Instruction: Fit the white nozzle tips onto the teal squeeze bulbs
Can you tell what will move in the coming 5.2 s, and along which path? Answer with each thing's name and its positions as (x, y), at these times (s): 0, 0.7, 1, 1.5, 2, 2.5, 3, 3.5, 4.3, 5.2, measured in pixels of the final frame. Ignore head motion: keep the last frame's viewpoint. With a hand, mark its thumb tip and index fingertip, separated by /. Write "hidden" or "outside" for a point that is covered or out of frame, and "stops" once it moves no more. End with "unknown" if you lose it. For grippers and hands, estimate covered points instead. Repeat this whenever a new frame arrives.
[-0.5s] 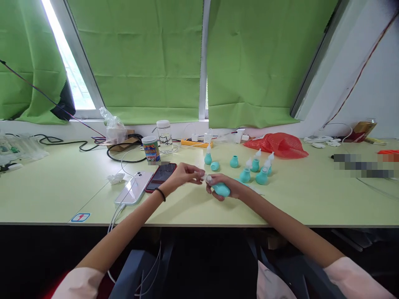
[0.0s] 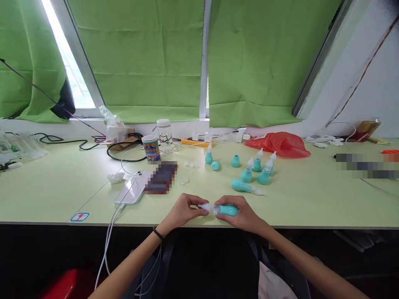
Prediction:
teal squeeze bulb: (228, 210) (230, 214) (230, 217) (232, 223) (234, 218) (232, 214) (228, 212) (230, 207) (222, 170) (224, 168)
white nozzle tip: (205, 207) (212, 214) (210, 214) (208, 215) (209, 214) (210, 207) (209, 202) (210, 202) (225, 159) hidden
teal bulb with white nozzle: (242, 186) (242, 186) (242, 186) (242, 186) (242, 186) (242, 186) (242, 186) (242, 186) (246, 195) (207, 166)
left hand: (210, 211)/(210, 203) (211, 218)/(216, 216) (210, 218)/(214, 213) (211, 219)/(214, 212) (212, 215)/(216, 209) (210, 205)/(215, 207) (209, 199)/(210, 214) (208, 200)/(211, 213) (243, 202)/(246, 189) (211, 173)/(207, 165)
right hand: (218, 214)/(217, 207) (220, 221)/(217, 211) (219, 222)/(216, 212) (223, 224)/(215, 215) (220, 227)/(217, 216) (218, 218)/(217, 209) (217, 211)/(214, 203) (215, 212)/(215, 204) (223, 164)/(224, 163) (218, 151)/(220, 145)

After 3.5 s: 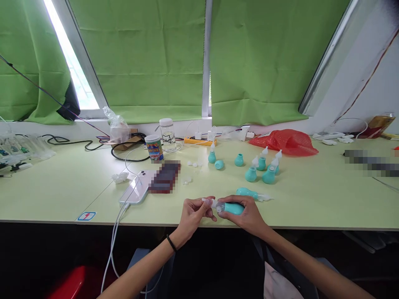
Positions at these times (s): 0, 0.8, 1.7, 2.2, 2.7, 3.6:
teal squeeze bulb: (234, 208) (225, 170) stops
white nozzle tip: (213, 203) (228, 158) hidden hidden hidden (229, 155)
teal bulb with white nozzle: (247, 194) (250, 195) (209, 166) stops
teal squeeze bulb without tip: (219, 164) (219, 164) (219, 164) (219, 164) (223, 171) (228, 182)
left hand: (211, 201)/(215, 214) (247, 202)/(251, 190) (214, 173)/(210, 165) (213, 172)/(210, 161) (193, 173)/(193, 169) (209, 178)/(211, 179)
right hand: (219, 212)/(219, 205) (226, 164)/(227, 163) (221, 151)/(223, 144) (219, 163)/(216, 160) (220, 164)/(216, 164) (231, 189)/(222, 175)

